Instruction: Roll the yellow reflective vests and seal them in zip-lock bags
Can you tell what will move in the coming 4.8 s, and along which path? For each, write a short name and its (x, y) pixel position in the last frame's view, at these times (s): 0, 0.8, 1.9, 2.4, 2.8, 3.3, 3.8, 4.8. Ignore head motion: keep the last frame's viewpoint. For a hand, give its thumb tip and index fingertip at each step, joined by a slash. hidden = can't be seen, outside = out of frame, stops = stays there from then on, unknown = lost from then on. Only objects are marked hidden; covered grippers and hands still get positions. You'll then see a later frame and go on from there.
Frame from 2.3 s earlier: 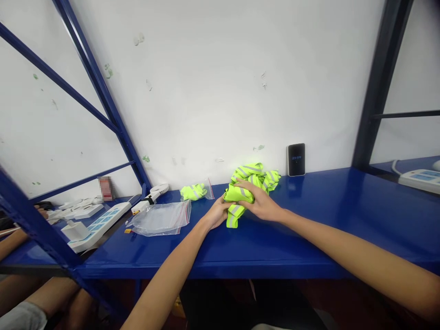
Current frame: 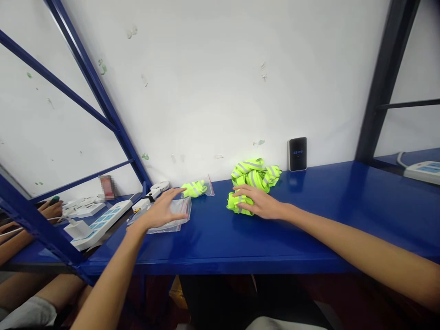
yellow reflective vest: (239, 204) (241, 189) (245, 193) (245, 203) (241, 207) (239, 203) (236, 201) (239, 198)
clear zip-lock bag: (167, 214) (213, 196) (218, 198) (218, 204) (217, 206) (217, 202) (213, 201) (213, 203)
left hand: (189, 217)/(190, 191) (217, 212)/(220, 186) (243, 208)/(238, 184) (242, 215)/(241, 193) (242, 218)/(243, 197) (241, 213)/(241, 195) (239, 212)/(236, 192) (243, 212)/(236, 190)
right hand: (239, 207)/(232, 200) (243, 200)/(236, 189) (245, 201)/(239, 193) (249, 209)/(239, 203) (245, 215)/(237, 207) (240, 215)/(236, 199) (245, 208)/(234, 199) (241, 206)/(238, 196)

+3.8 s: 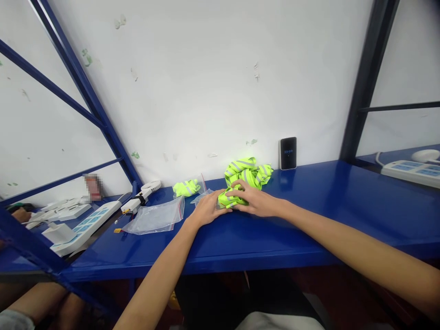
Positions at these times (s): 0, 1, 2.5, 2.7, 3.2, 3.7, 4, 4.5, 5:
yellow reflective vest: (229, 199) (232, 196) (225, 204) (222, 203) (212, 201) (221, 214) (218, 207) (216, 222) (215, 222)
clear zip-lock bag: (206, 200) (206, 202) (204, 201) (205, 201) (212, 203) (226, 210) (225, 204) (222, 218) (219, 218)
left hand: (231, 210)/(229, 191) (235, 210)/(229, 189) (236, 213)/(234, 194) (236, 209)/(237, 196) (240, 213)/(251, 201) (236, 193)/(243, 178) (237, 187)/(239, 179) (235, 194)/(227, 201) (226, 192)/(221, 199)
right hand: (238, 206)/(227, 198) (233, 204)/(231, 195) (240, 231)/(224, 200) (239, 234)/(221, 208) (234, 226)/(230, 223) (231, 217)/(228, 219) (236, 193)/(240, 201) (238, 199)/(241, 204) (241, 204)/(243, 202)

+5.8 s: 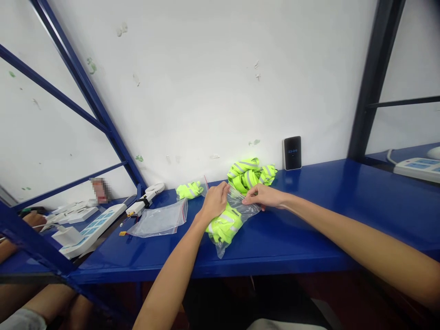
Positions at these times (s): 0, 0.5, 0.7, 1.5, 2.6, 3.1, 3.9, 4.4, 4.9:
yellow reflective vest: (225, 225) (225, 224) (225, 224) (226, 226) (226, 225) (226, 225) (222, 218) stops
clear zip-lock bag: (229, 219) (229, 220) (229, 219) (230, 220) (231, 220) (230, 220) (226, 213) stops
left hand: (228, 185)/(226, 195) (230, 186)/(228, 194) (230, 186)/(229, 194) (238, 192)/(238, 196) (235, 191)/(237, 196) (238, 193)/(239, 196) (229, 187)/(229, 189) (222, 183)/(223, 186) (223, 183)/(225, 188)
right hand: (241, 203)/(249, 206) (241, 198)/(243, 205) (241, 198)/(244, 205) (238, 197)/(238, 199) (237, 199)/(241, 200) (238, 197)/(240, 200) (243, 198)/(246, 203) (241, 195)/(251, 202) (232, 202)/(234, 205)

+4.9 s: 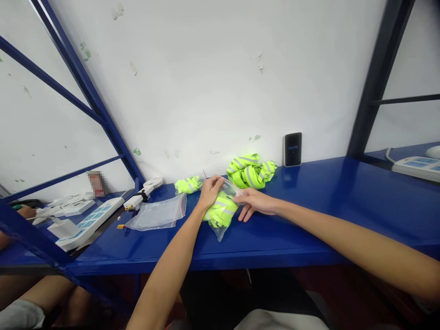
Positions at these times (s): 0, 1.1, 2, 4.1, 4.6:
yellow reflective vest: (221, 211) (202, 175) hidden (202, 173) (202, 173)
clear zip-lock bag: (223, 206) (204, 178) hidden (203, 175) (203, 175)
yellow reflective vest: (247, 170) (245, 171) (225, 157) (243, 228) (236, 229)
left hand: (223, 179)/(224, 184) (218, 193)/(220, 185) (215, 179)/(206, 163) (231, 184)/(231, 177) (221, 176)/(229, 180)
right hand: (232, 198)/(233, 201) (248, 158)/(247, 151) (240, 153)/(238, 148) (243, 173)/(237, 182) (241, 191)/(228, 174)

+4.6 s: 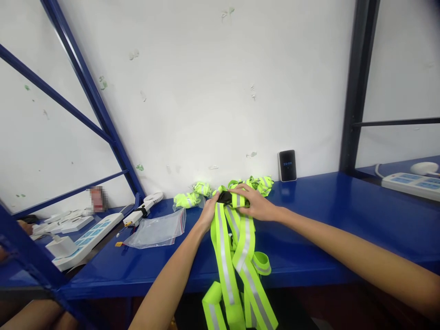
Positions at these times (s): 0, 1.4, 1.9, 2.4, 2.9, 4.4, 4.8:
yellow reflective vest: (235, 246) (250, 239) (239, 242) (238, 245) (242, 247) (250, 248) (240, 239)
left hand: (220, 191)/(228, 196) (229, 208)/(233, 198) (231, 194)/(229, 183) (230, 200)/(232, 198) (230, 199)/(242, 201) (229, 199)/(229, 193) (227, 194)/(232, 192)

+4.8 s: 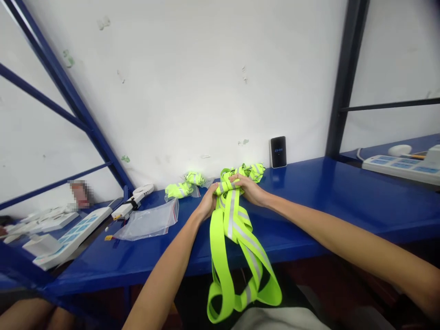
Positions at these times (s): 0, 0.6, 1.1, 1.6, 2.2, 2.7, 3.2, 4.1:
yellow reflective vest: (233, 225) (229, 214) (227, 208) (226, 209) (227, 206) (226, 207) (225, 202) (224, 192)
left hand: (219, 182)/(225, 180) (222, 188)/(220, 180) (223, 188)/(218, 180) (230, 195)/(228, 187) (225, 191)/(226, 184) (226, 197)/(224, 185) (225, 191)/(220, 180) (231, 199)/(225, 182)
right hand: (234, 186)/(232, 182) (237, 188)/(229, 169) (233, 190)/(224, 175) (238, 188)/(222, 181) (233, 186)/(229, 165) (228, 192)/(223, 174) (228, 186)/(223, 169) (228, 180)/(228, 163)

